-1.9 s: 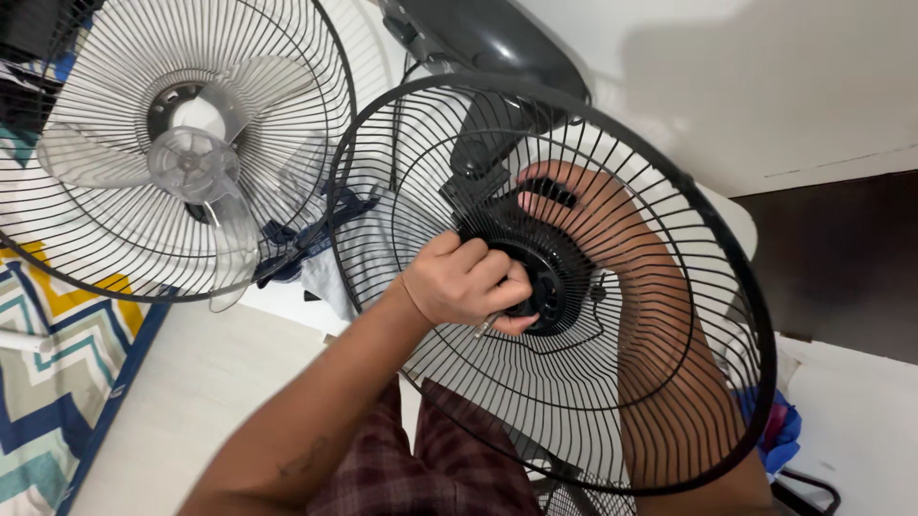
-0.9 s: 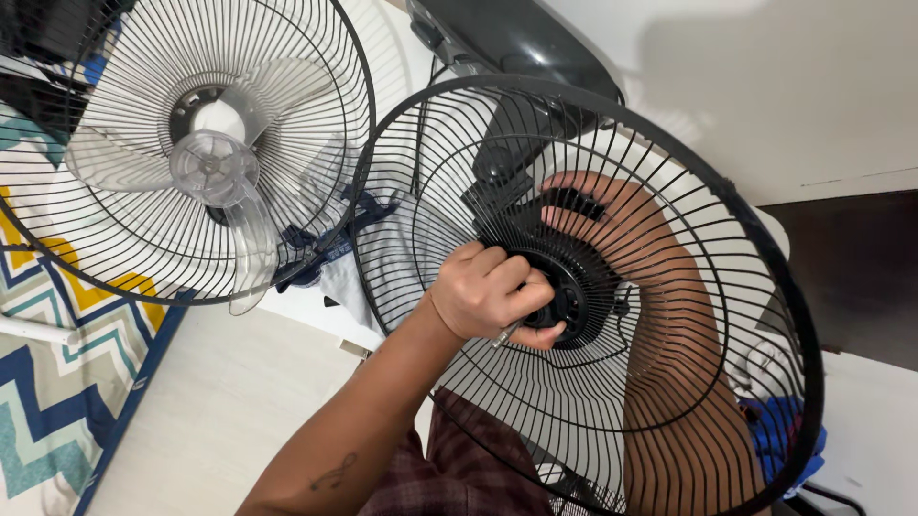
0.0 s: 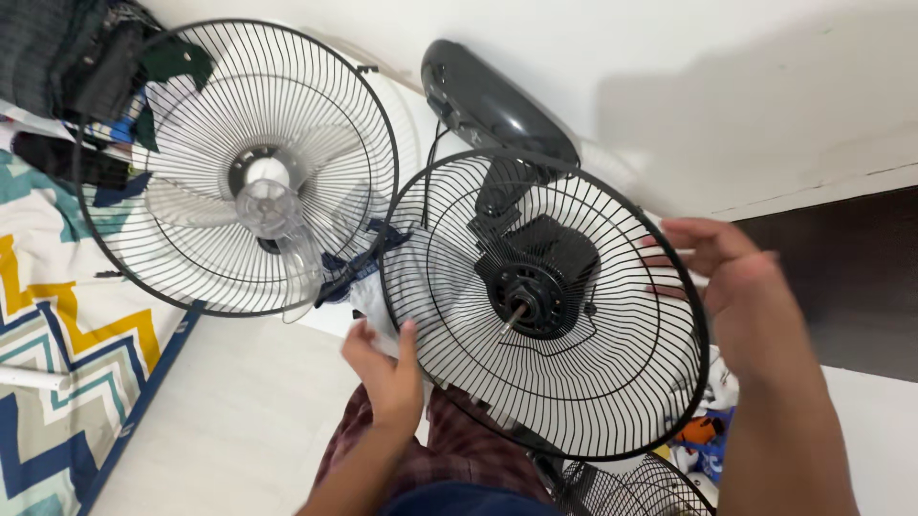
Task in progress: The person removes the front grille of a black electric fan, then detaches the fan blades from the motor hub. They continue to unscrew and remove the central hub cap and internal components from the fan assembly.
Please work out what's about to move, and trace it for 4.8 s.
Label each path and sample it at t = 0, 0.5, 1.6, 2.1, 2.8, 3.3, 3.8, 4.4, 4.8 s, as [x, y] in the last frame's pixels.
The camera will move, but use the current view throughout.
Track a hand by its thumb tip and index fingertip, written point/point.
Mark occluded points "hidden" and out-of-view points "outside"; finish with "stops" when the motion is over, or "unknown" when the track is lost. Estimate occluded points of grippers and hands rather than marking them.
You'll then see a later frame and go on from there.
black electric fan with rear wire grille: [534, 275] [532, 296] [467, 378] [508, 385] [480, 346] [457, 345] [448, 339] stops
black plastic grille lock nut: [526, 302] [526, 302] [526, 302] [526, 302] [526, 302] [526, 302] [470, 325] [476, 335] [479, 334]
left hand: [412, 326]/[372, 318] [403, 338]/[390, 339] [238, 387]/[252, 253] [340, 261]/[417, 182] [337, 240]/[401, 183] [301, 262]/[361, 197] [296, 262]/[357, 199] [298, 279]/[362, 204] [295, 290]/[357, 206]
right hand: [737, 231]/[666, 225] [675, 273]/[655, 254] [701, 447]/[655, 413] outside/[621, 491] [552, 494]/[558, 463] [463, 394]/[517, 346] [423, 368]/[478, 332] [439, 374]/[472, 339] [447, 372]/[473, 331]

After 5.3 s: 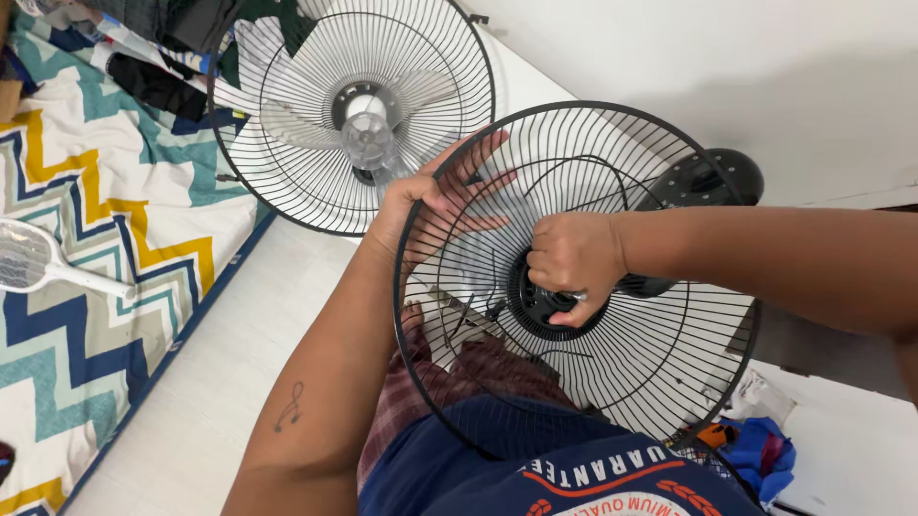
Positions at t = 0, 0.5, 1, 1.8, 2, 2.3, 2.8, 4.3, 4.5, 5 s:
black plastic grille lock nut: [558, 292] [568, 286] [571, 285] [568, 287] [568, 285] [584, 279] [583, 272] [605, 277] [598, 274] [593, 276]
left hand: [436, 195]/[494, 127] [442, 176]/[492, 123] [443, 181]/[495, 127] [433, 192]/[490, 130] stops
right hand: [562, 317]/[565, 272] [540, 306]/[588, 271] [541, 306]/[577, 268] [561, 313]/[552, 271] [549, 309]/[555, 267] [532, 275]/[581, 274] [534, 271]/[573, 269] [535, 283]/[595, 282] [527, 262]/[582, 268] [530, 276]/[561, 264]

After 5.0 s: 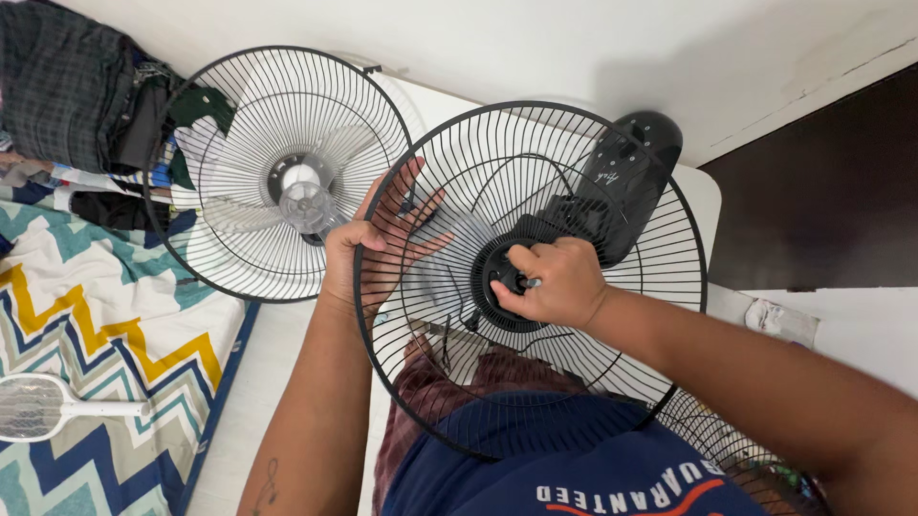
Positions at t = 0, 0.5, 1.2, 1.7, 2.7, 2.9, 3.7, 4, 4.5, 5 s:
black electric fan with rear wire grille: [531, 269] [532, 269] [536, 267] [537, 267] [530, 276] [530, 278] [531, 278] [522, 277] [502, 278] [497, 270]
black plastic grille lock nut: [521, 282] [520, 282] [525, 279] [527, 281] [521, 288] [521, 290] [519, 289] [510, 286] [486, 290] [480, 280]
left hand: [378, 236]/[413, 166] [373, 241]/[411, 165] [381, 238]/[413, 173] [376, 242]/[415, 176] [371, 255]/[405, 188] [367, 257]/[402, 184] [372, 253]/[405, 183] [366, 239]/[392, 185] [474, 323]/[458, 230] [495, 310]/[473, 264]
right hand: [498, 285]/[522, 267] [501, 293]/[518, 270] [498, 275]/[539, 267] [505, 294]/[532, 266] [505, 301]/[559, 279] [494, 293]/[541, 276] [501, 301]/[522, 271] [503, 294]/[526, 254] [562, 178]/[599, 144] [569, 170]/[597, 153]

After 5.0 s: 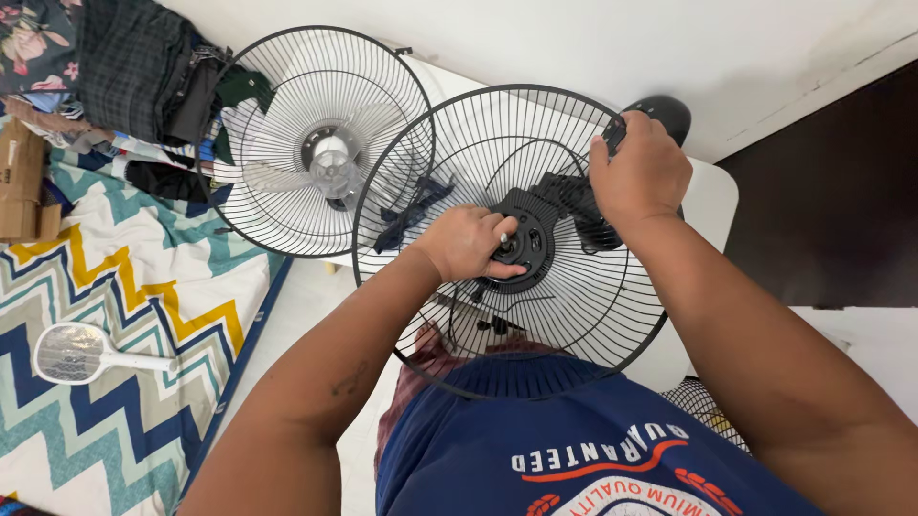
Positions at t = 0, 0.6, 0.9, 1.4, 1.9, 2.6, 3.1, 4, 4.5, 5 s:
left hand: [521, 276]/[501, 232] [519, 284]/[483, 244] [535, 278]/[488, 256] [520, 266]/[504, 209] [511, 270]/[507, 229] [524, 265]/[503, 229] [530, 266]/[504, 231] [530, 259]/[487, 234] [499, 270]/[495, 224] [508, 268]/[490, 230]
right hand: [598, 142]/[626, 126] [596, 143]/[628, 122] [594, 145]/[627, 127] [592, 149]/[629, 128] [590, 151]/[628, 126] [590, 144]/[626, 118] [593, 142]/[622, 122] [583, 149]/[622, 121] [524, 257]/[517, 222] [527, 256]/[515, 231]

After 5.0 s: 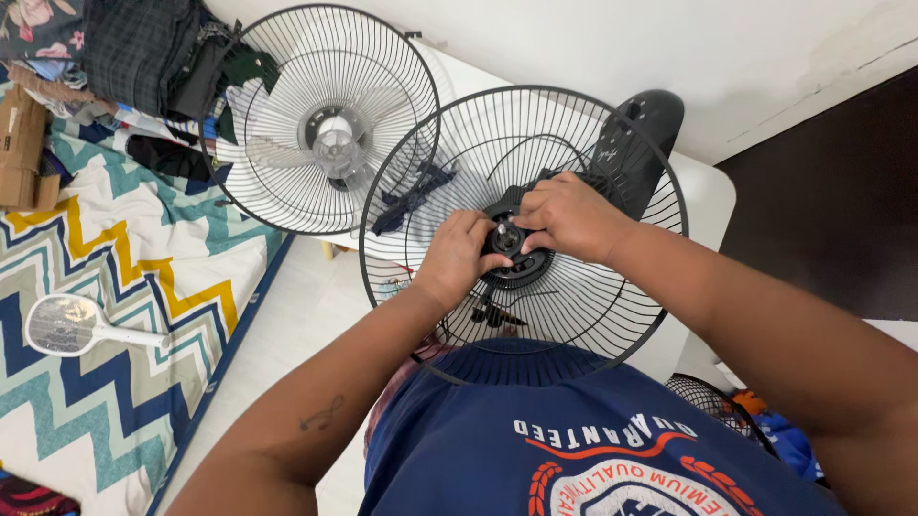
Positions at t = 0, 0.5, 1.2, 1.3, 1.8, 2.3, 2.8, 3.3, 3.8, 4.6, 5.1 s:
left hand: [508, 268]/[492, 229] [504, 272]/[514, 216] [511, 266]/[501, 219] [516, 267]/[502, 223] [527, 262]/[498, 238] [523, 275]/[498, 216] [506, 272]/[509, 227] [515, 262]/[511, 225] [504, 264]/[524, 214] [503, 271]/[510, 223] [516, 277]/[508, 238]
right hand: [528, 256]/[517, 231] [531, 220]/[516, 203] [528, 243]/[527, 227] [529, 242]/[525, 229] [528, 238]/[519, 228] [547, 221]/[526, 218] [547, 213]/[540, 207] [528, 252]/[536, 230] [525, 265]/[526, 212] [534, 265]/[527, 222] [585, 150]/[619, 119]

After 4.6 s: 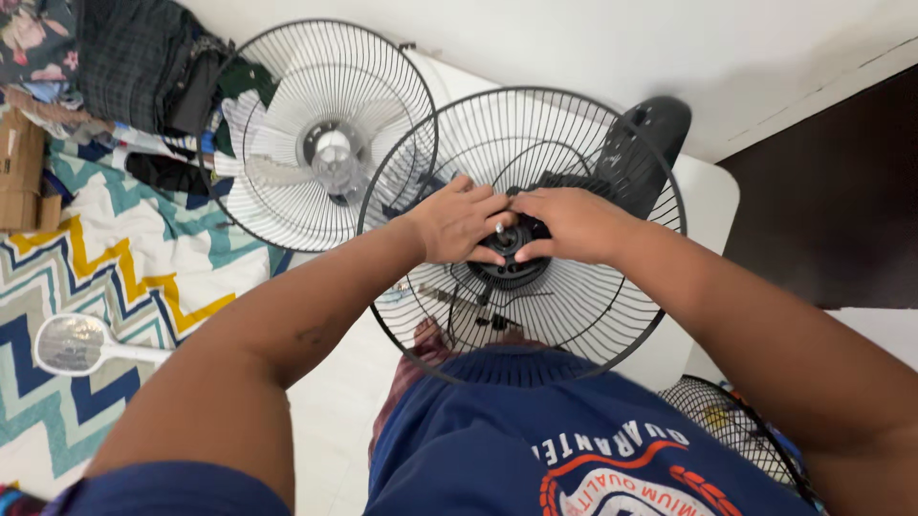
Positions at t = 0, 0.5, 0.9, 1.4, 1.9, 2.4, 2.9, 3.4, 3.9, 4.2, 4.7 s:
black electric fan with rear wire grille: [522, 235] [517, 243] [521, 241] [524, 235] [522, 238] [519, 244] [525, 245] [530, 251] stops
black plastic grille lock nut: [506, 241] [502, 250] [504, 250] [503, 245] [502, 246] [501, 250] [507, 253] [511, 259] stops
left hand: [497, 268]/[503, 219] [510, 274]/[501, 234] [515, 267]/[501, 229] [520, 259]/[503, 224] [522, 263]/[500, 227] [524, 268]/[483, 237] [525, 292]/[477, 263] [528, 293]/[484, 274] [528, 290]/[485, 274] [491, 294]/[465, 279] [397, 291]/[373, 284]
right hand: [528, 261]/[519, 217] [576, 142]/[609, 109] [596, 150]/[640, 119] [596, 138]/[635, 127] [609, 139]/[628, 125] [537, 198]/[557, 136] [519, 277]/[525, 222] [522, 278]/[521, 232] [526, 274]/[520, 234] [502, 295]/[530, 243] [499, 279]/[521, 238]

